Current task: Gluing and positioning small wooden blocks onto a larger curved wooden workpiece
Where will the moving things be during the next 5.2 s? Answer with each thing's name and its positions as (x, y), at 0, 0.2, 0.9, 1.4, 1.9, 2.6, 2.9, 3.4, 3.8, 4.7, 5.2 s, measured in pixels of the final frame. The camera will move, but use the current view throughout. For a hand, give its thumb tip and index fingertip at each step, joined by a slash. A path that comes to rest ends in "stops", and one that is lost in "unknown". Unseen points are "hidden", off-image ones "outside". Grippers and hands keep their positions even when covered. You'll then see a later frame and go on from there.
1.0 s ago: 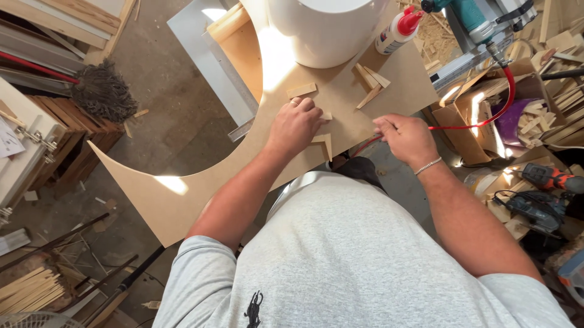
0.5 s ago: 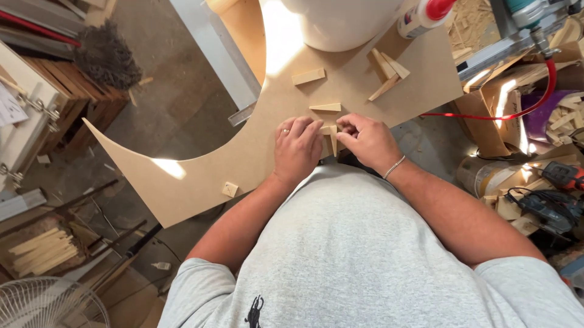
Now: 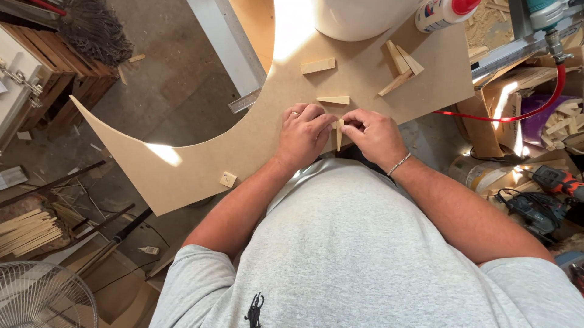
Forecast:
small wooden wedge block: (339, 137) (339, 138) (334, 141) (332, 142) (335, 136) (338, 153) (344, 136) (335, 138) (334, 138) (336, 136) hidden
small wooden wedge block: (334, 124) (335, 125) (334, 127) (330, 129) (322, 130) (310, 131) (310, 131) (325, 127) (322, 125) (325, 119) (325, 118)
left hand: (329, 129)/(333, 121) (329, 129)/(333, 122) (327, 131)/(329, 128) (326, 130)/(325, 128) (326, 130)/(320, 128) (329, 152)/(335, 147) (309, 142)/(298, 148) (324, 144)/(326, 136) (335, 150)/(330, 132) (339, 146)/(339, 128) (339, 143)/(340, 127)
right hand: (344, 128)/(344, 120) (344, 128)/(343, 120) (342, 131)/(341, 122) (340, 132)/(339, 122) (337, 145)/(344, 122) (340, 158)/(350, 131) (340, 145)/(350, 122) (342, 137)/(342, 120) (341, 134)/(340, 122) (342, 129)/(336, 120) (342, 130)/(342, 120)

